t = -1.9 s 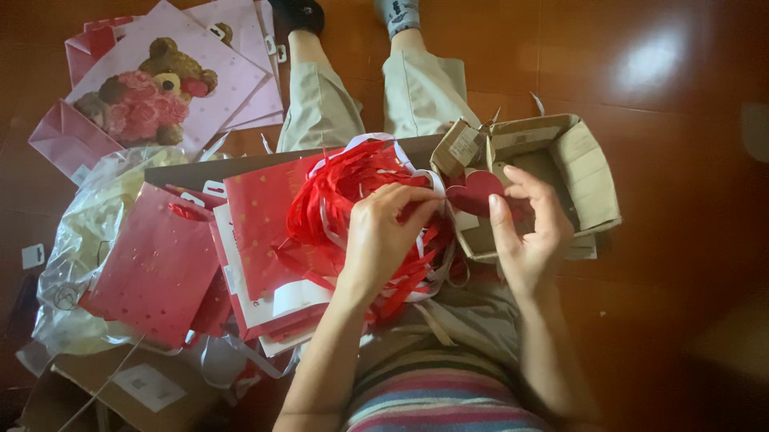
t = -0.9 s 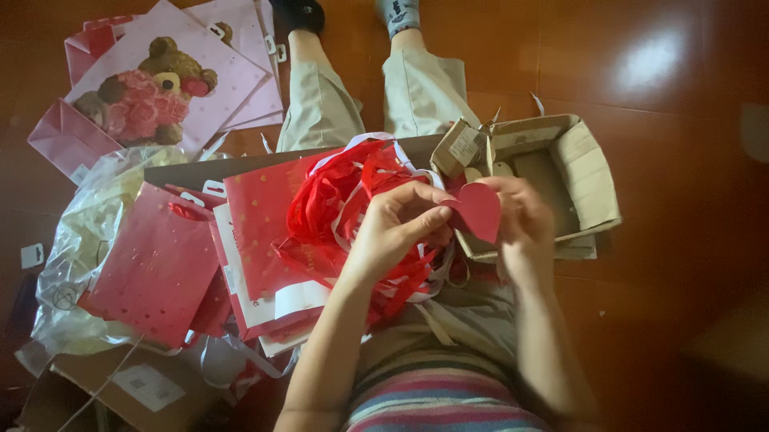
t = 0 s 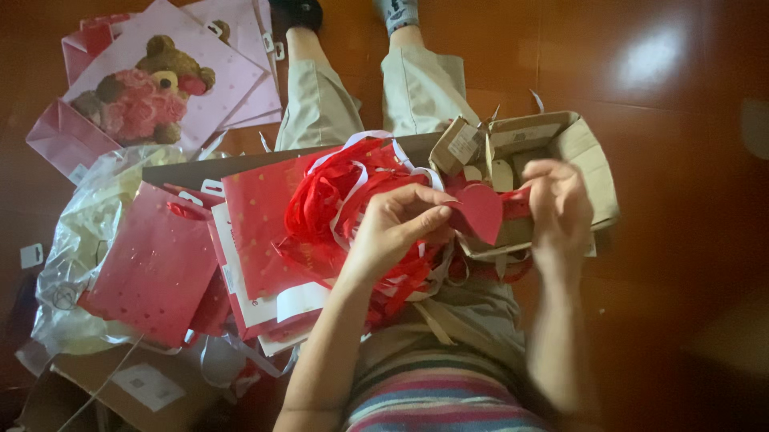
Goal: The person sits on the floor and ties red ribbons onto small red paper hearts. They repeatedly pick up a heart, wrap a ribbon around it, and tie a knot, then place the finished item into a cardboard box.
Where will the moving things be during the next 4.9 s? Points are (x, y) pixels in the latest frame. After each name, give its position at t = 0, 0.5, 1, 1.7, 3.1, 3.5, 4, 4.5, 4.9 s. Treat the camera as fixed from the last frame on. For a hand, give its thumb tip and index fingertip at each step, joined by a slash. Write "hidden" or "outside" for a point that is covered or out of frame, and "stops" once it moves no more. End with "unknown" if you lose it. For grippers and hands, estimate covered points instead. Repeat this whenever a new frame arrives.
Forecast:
dark red paper heart: (478, 212) (505, 199) (459, 228) (368, 295) stops
rounded red paper tag: hidden hidden hidden (458, 202) (458, 202) (457, 205) (441, 209) (461, 192) (464, 196)
red ribbon: (514, 196) (458, 209) (386, 192) hidden hidden hidden hidden hidden hidden
left hand: (442, 209)/(449, 205) (440, 218)/(450, 194) (343, 179)/(349, 167) (387, 182)/(386, 163) (403, 196)/(401, 185) (411, 205)/(412, 194) (430, 220)/(429, 206) (405, 200)/(405, 191) (330, 205)/(321, 204)
right hand: (539, 186)/(531, 176) (517, 199)/(517, 205) (472, 231)/(476, 195) (473, 191)/(470, 179) (482, 197)/(486, 190) (477, 210)/(477, 194) (455, 205)/(456, 178) (475, 194)/(457, 180) (462, 201)/(466, 172)

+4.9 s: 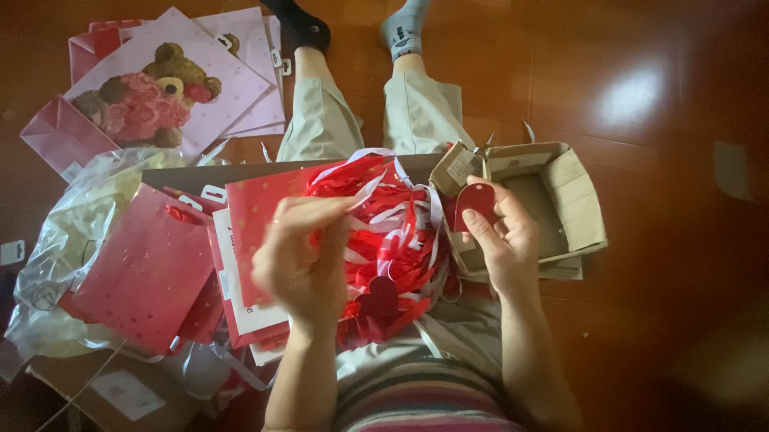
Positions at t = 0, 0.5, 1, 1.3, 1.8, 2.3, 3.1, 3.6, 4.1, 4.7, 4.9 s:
rounded red paper tag: (475, 206) (466, 209) (457, 209) (458, 209) (452, 221) (454, 241) (464, 241) (450, 246) (451, 250) (447, 246) (445, 246)
red ribbon: hidden hidden (423, 206) (431, 207) (420, 211) (448, 221) (455, 217) (449, 224) (455, 225) (444, 224) (444, 224)
left hand: (347, 209)/(339, 208) (429, 211)/(425, 203) (435, 208)/(432, 201) (434, 207)/(432, 198) (433, 214)/(426, 194) (443, 225)/(443, 213) (443, 224)/(450, 205) (441, 228)/(436, 218) (441, 232)/(444, 224) (440, 236)/(439, 207) (442, 228)/(435, 210)
right hand: (467, 211)/(471, 184) (460, 214)/(469, 184) (450, 220)/(452, 193) (448, 219)/(452, 187) (448, 229)/(442, 191) (458, 219)/(455, 215) (507, 208)/(493, 188) (461, 230)/(454, 221) (466, 220)/(467, 217) stops

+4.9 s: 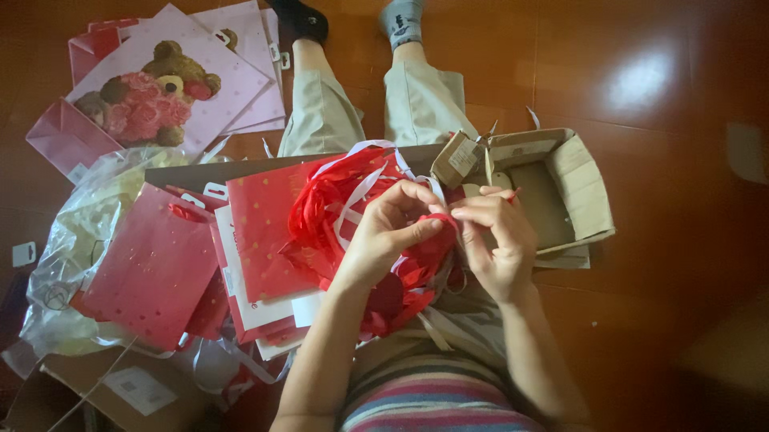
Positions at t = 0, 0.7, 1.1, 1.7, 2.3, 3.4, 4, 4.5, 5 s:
rounded red paper tag: (439, 240) (434, 244) (457, 244) (444, 255) hidden hidden hidden hidden hidden
red tag with pink heart print: hidden hidden hidden hidden hidden hidden hidden (486, 206) (485, 183)
red ribbon: (441, 218) (448, 215) (444, 219) (444, 232) (394, 252) hidden hidden hidden hidden
red ribbon: hidden hidden hidden hidden hidden hidden (413, 196) (418, 198) (429, 196)
left hand: (438, 223)/(432, 204) (441, 213)/(433, 201) (419, 217)/(416, 198) (433, 242)/(431, 205) (357, 262)/(346, 229) (423, 215)/(427, 191) (406, 198)/(418, 186) (406, 214)/(419, 188) (416, 206)/(422, 192)
right hand: (461, 213)/(460, 210) (458, 216)/(460, 218) (482, 213)/(483, 212) (464, 231)/(466, 226) (401, 299)/(399, 271) (471, 225)/(470, 209) (468, 221)/(467, 193) (486, 200)/(491, 176) (495, 180)/(496, 180)

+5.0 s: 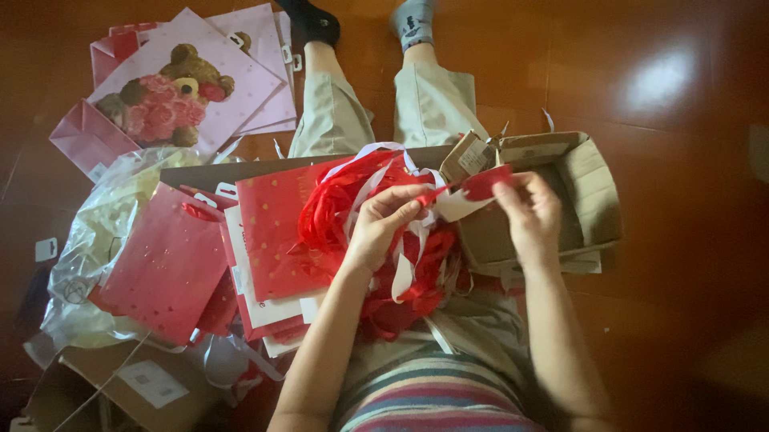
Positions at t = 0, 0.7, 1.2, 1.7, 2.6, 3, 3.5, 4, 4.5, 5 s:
red tag with pink heart print: (487, 184) (500, 169) (484, 178) (482, 179) (469, 182) (461, 190) (475, 184) (476, 184) (459, 195) (440, 208)
right hand: (496, 180)/(497, 180) (519, 182)/(512, 175) (504, 187)/(494, 188) (498, 191)/(493, 182) (484, 198)/(483, 179) (478, 200)/(472, 183) (486, 195)/(480, 180) (488, 193)/(482, 180) (473, 202)/(467, 187) (453, 218)/(442, 205)

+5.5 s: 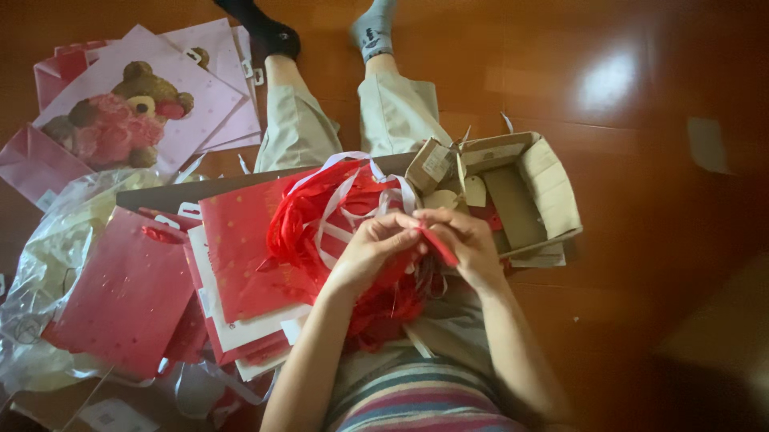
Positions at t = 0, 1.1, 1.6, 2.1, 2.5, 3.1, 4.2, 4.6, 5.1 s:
red tag with pink heart print: (439, 245) (444, 252) (429, 250) (430, 246) (399, 255) (391, 288) (393, 308) stops
red ribbon: (419, 228) (424, 236) (456, 212) (461, 202) (433, 226) (348, 247) hidden hidden hidden
white ribbon: hidden hidden hidden hidden hidden hidden (340, 188) (382, 203) (410, 220)
left hand: (410, 231)/(417, 231) (419, 237)/(422, 239) (412, 234)/(415, 240) (410, 233)/(414, 234) (409, 232)/(420, 224) (284, 230)/(288, 219) (357, 214)/(358, 206) (377, 209)/(371, 202) (406, 225)/(403, 213)
right hand: (432, 230)/(420, 219) (434, 226)/(430, 230) (498, 190)/(489, 193) (482, 202)/(496, 165) (436, 230)/(433, 220) (416, 265)/(401, 250) (453, 216)/(454, 204) (446, 217)/(448, 215) (423, 226)/(425, 209)

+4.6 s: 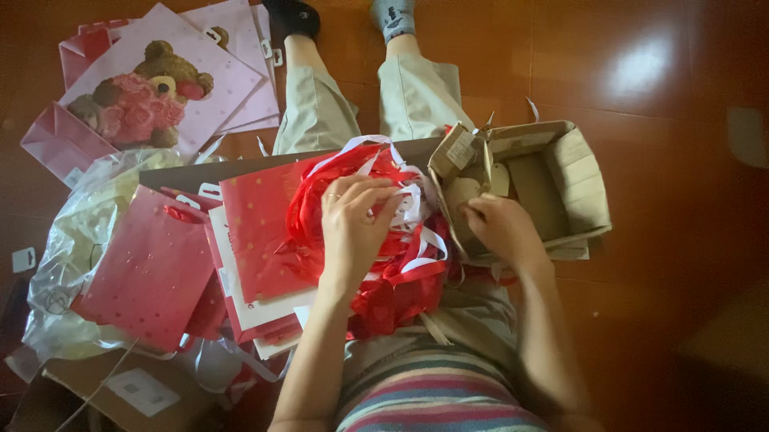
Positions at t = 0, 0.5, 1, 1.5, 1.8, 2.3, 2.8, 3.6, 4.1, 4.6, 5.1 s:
white rectangular tag: hidden (439, 183) (471, 179) (485, 180) (474, 188) (449, 211) hidden hidden hidden hidden hidden
red rectangular tag: hidden hidden hidden hidden hidden hidden hidden hidden (471, 240) (474, 239) (469, 218)
white ribbon: (402, 192) (430, 210) (371, 169) (402, 178) (424, 189) (424, 209) (415, 206) (425, 218) (426, 228) stops
red ribbon: hidden hidden hidden hidden hidden hidden hidden hidden (372, 212) (372, 200) (412, 193)
left hand: (397, 198)/(391, 191) (426, 216)/(423, 203) (370, 182)/(364, 163) (391, 187)/(385, 176) (402, 194)/(403, 187) (428, 216)/(427, 197) (410, 193)/(413, 182) (421, 227)/(416, 218) (375, 219)/(368, 214) (374, 212)/(374, 187) (408, 205)/(416, 193)
right hand: (465, 209)/(467, 207) (442, 217)/(445, 200) (484, 197)/(498, 175) (497, 184)/(499, 183) (487, 187)/(500, 187) (460, 199)/(459, 192) (448, 211)/(446, 199) (460, 207)/(452, 202) (471, 228)/(460, 211) (469, 257)/(461, 228) (476, 210)/(478, 207)

